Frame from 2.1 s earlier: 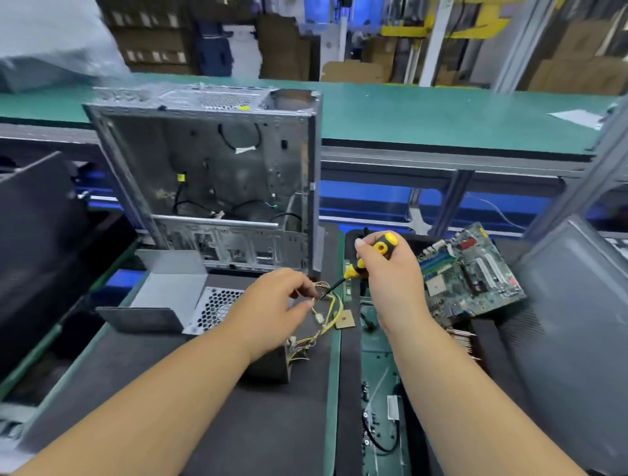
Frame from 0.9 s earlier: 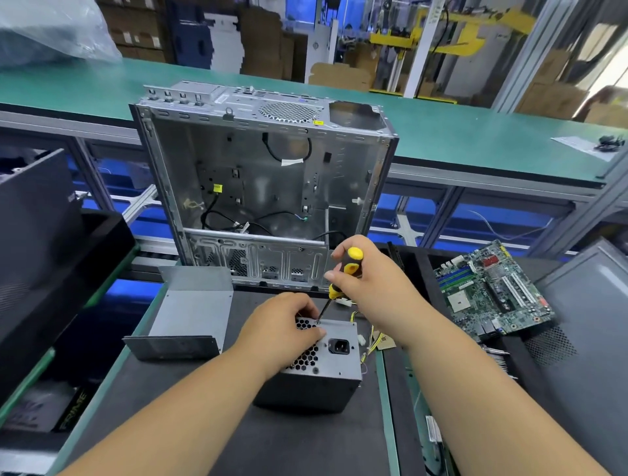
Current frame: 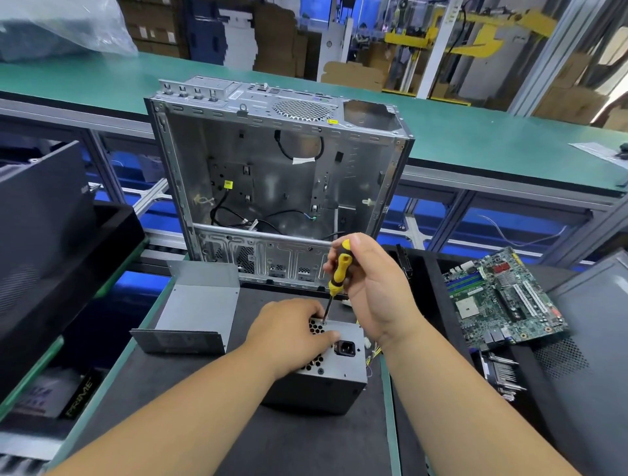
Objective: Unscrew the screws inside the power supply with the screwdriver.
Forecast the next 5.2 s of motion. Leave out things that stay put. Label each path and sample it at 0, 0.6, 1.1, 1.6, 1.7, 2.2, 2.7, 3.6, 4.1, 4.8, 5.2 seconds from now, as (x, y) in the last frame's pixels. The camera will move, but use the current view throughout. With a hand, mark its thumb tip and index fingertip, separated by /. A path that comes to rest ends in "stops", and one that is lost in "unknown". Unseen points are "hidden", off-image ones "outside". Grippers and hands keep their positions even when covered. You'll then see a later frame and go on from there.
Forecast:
right hand: (349, 242)/(334, 251) (343, 236)/(341, 251) (342, 227)/(331, 246) (350, 226)/(325, 252) (339, 229)/(328, 249) (348, 223)/(315, 254) (346, 225)/(330, 248) (350, 225)/(323, 262) (348, 225)/(318, 257) (342, 229)/(330, 251) (353, 224)/(334, 257)

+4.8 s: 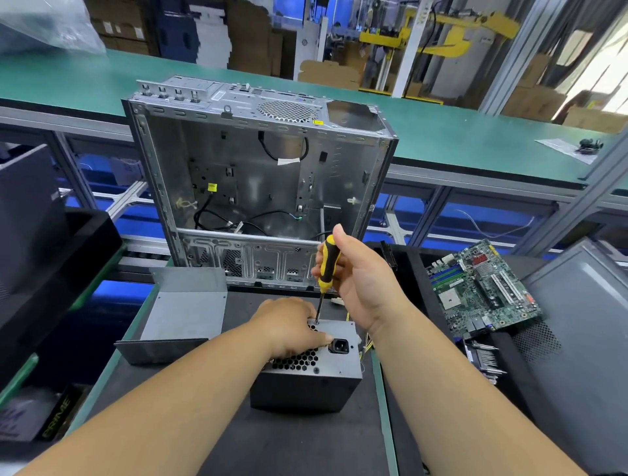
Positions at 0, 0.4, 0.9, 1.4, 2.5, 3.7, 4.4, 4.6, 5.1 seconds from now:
yellow and black screwdriver: (327, 271) (330, 271) (330, 272) (330, 271) (327, 271) (329, 308) (357, 295) (392, 310) (442, 350)
small metal screw: (316, 324) (316, 323) (316, 323) (316, 321) (315, 321) (309, 323) (335, 302) hidden hidden
left hand: (333, 331)/(310, 326) (334, 330)/(312, 322) (333, 332)/(309, 323) (334, 331)/(309, 322) (332, 330)/(309, 322) (333, 332)/(310, 330) (333, 331)/(321, 315) (338, 304)/(331, 296) (405, 326)/(408, 324)
right hand: (332, 229)/(321, 251) (343, 224)/(325, 257) (340, 229)/(325, 252) (342, 223)/(322, 250) (340, 221)/(316, 257) (312, 321)/(331, 320) (340, 302)/(343, 304) (384, 319)/(385, 319) (431, 362)/(449, 360)

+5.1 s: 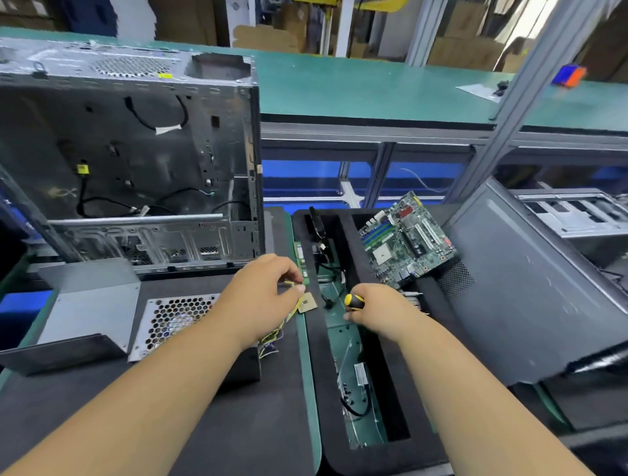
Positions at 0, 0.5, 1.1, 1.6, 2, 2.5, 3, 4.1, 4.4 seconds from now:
yellow and black screwdriver: (354, 302) (304, 242) (138, 236) (118, 250) (131, 250) (127, 251) (130, 248) stops
left hand: (299, 285)/(302, 282) (250, 286)/(254, 284) (159, 310)/(152, 313) (155, 301)/(149, 309) (161, 301)/(168, 306) (161, 297)/(167, 305) (161, 300)/(162, 307) stops
right hand: (345, 316)/(361, 311) (291, 241)/(286, 240) (135, 212)/(122, 215) (110, 230)/(102, 230) (122, 231)/(116, 233) (125, 210)/(116, 230) (123, 196)/(122, 224) (123, 200)/(119, 223) (135, 194)/(114, 223)

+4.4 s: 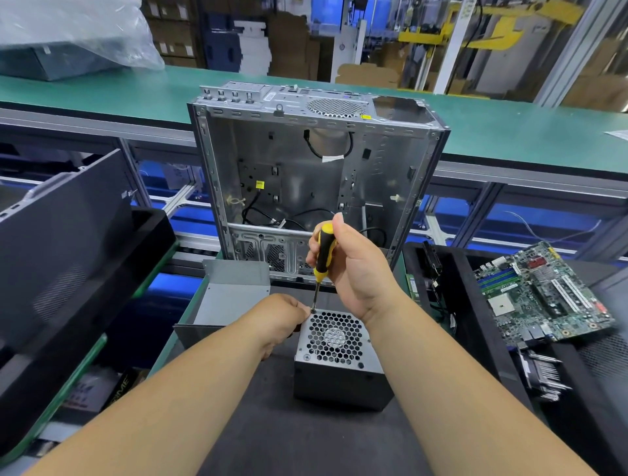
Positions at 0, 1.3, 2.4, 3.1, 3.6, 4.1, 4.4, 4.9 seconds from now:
yellow and black screwdriver: (323, 259) (321, 256) (318, 256) (319, 254) (320, 255) (326, 255) (329, 254) (374, 253)
small metal screw: (313, 312) (313, 311) (314, 310) (314, 309) (314, 310) (315, 309) (315, 309) (354, 296)
left hand: (305, 311)/(311, 317) (319, 324)/(314, 309) (316, 323)/(318, 310) (315, 324)/(317, 311) (317, 322)/(319, 311) (315, 311)/(316, 307) (315, 311)/(316, 304) (318, 283)/(318, 289)
right hand: (333, 216)/(314, 239) (325, 215)/(312, 236) (326, 217)/(301, 237) (330, 210)/(304, 236) (325, 212)/(312, 232) (343, 208)/(312, 237) (348, 208)/(314, 235) (366, 222)/(357, 236)

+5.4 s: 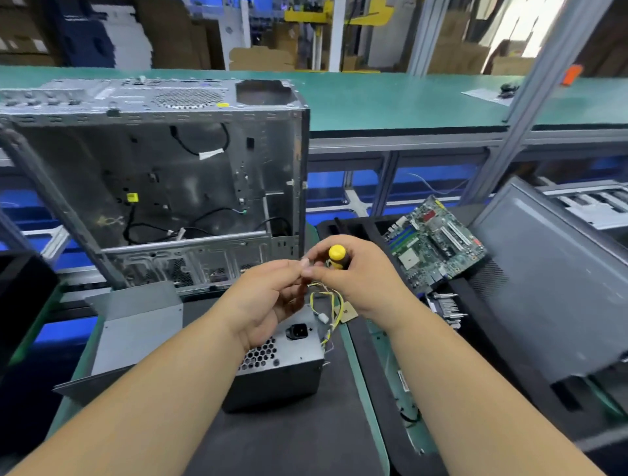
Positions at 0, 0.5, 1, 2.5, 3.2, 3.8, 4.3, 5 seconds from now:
yellow and black screwdriver: (337, 260) (395, 286) (397, 280) (260, 320) (257, 316) (267, 310) (253, 313) (262, 310)
left hand: (310, 264)/(320, 267) (334, 285)/(345, 280) (302, 312)/(316, 308) (283, 372)/(263, 364) (282, 368)/(271, 356) (281, 368)/(271, 355) (283, 368)/(264, 359) (283, 367)/(272, 353)
right hand: (300, 272)/(304, 262) (378, 292)/(382, 290) (383, 255)/(372, 264) (254, 274)/(257, 296) (251, 268)/(255, 295) (271, 252)/(261, 282) (257, 252)/(239, 285) (267, 256)/(254, 280)

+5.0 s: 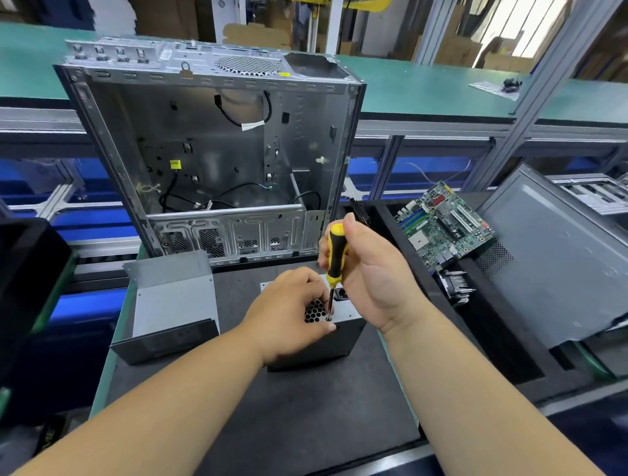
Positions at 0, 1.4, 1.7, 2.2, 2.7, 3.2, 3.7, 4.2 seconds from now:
yellow and black screwdriver: (336, 266) (341, 268) (345, 267) (342, 267) (340, 266) (348, 270) (341, 267) (344, 266)
right hand: (343, 217)/(327, 239) (346, 219)/(337, 245) (370, 211)/(340, 243) (349, 223)/(342, 245) (354, 213)/(331, 242) (365, 208)/(333, 255) (352, 213)/(327, 248) (357, 215)/(339, 244)

